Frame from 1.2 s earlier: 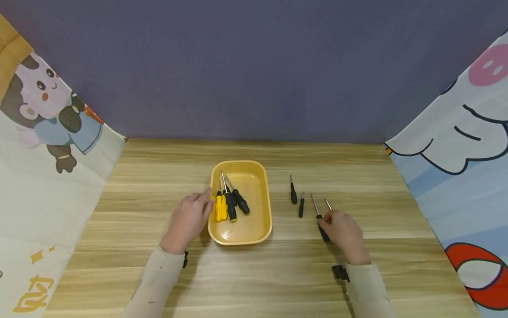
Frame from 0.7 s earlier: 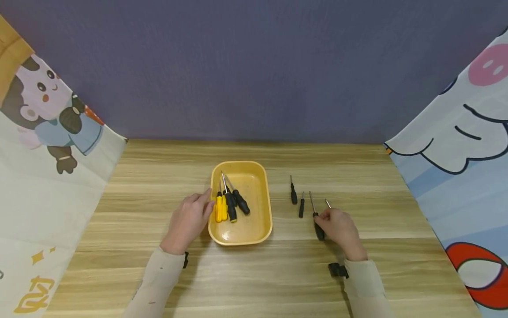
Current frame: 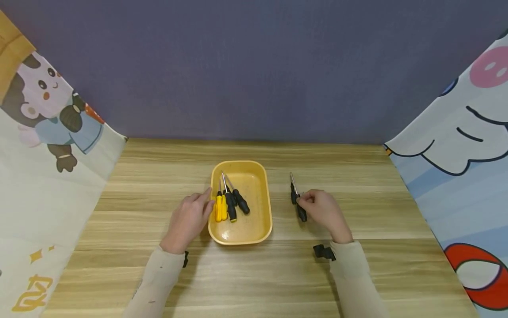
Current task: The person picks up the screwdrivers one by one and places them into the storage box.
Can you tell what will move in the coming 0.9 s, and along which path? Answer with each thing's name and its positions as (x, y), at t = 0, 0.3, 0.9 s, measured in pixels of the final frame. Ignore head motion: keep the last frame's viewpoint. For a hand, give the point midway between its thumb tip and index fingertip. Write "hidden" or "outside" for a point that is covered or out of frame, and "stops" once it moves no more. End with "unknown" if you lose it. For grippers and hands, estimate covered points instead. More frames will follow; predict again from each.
long black-handled screwdriver: (298, 200) (280, 190) (237, 187)
right hand: (301, 202) (282, 192) (244, 188)

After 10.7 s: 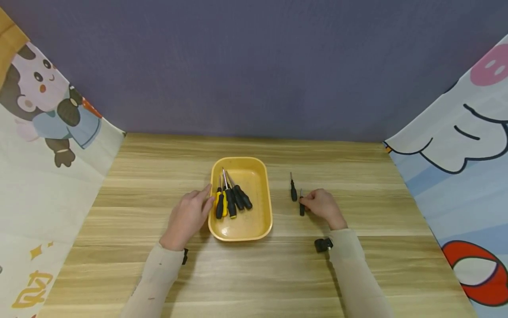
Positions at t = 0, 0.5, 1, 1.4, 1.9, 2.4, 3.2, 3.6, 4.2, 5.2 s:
small slim black screwdriver: (302, 204) (295, 193) (260, 182) (236, 180) (230, 190) stops
right hand: (306, 205) (298, 192) (262, 180) (237, 181) (231, 192) (232, 194) (241, 185) (265, 187) (295, 192) (298, 193)

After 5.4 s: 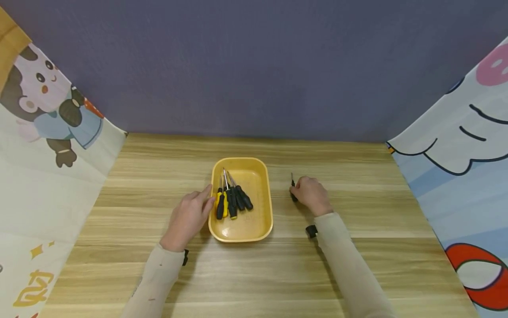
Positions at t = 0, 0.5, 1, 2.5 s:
short black screwdriver: (293, 189) (288, 187) (274, 182) hidden
right hand: (299, 194) (291, 189) (275, 182) unknown

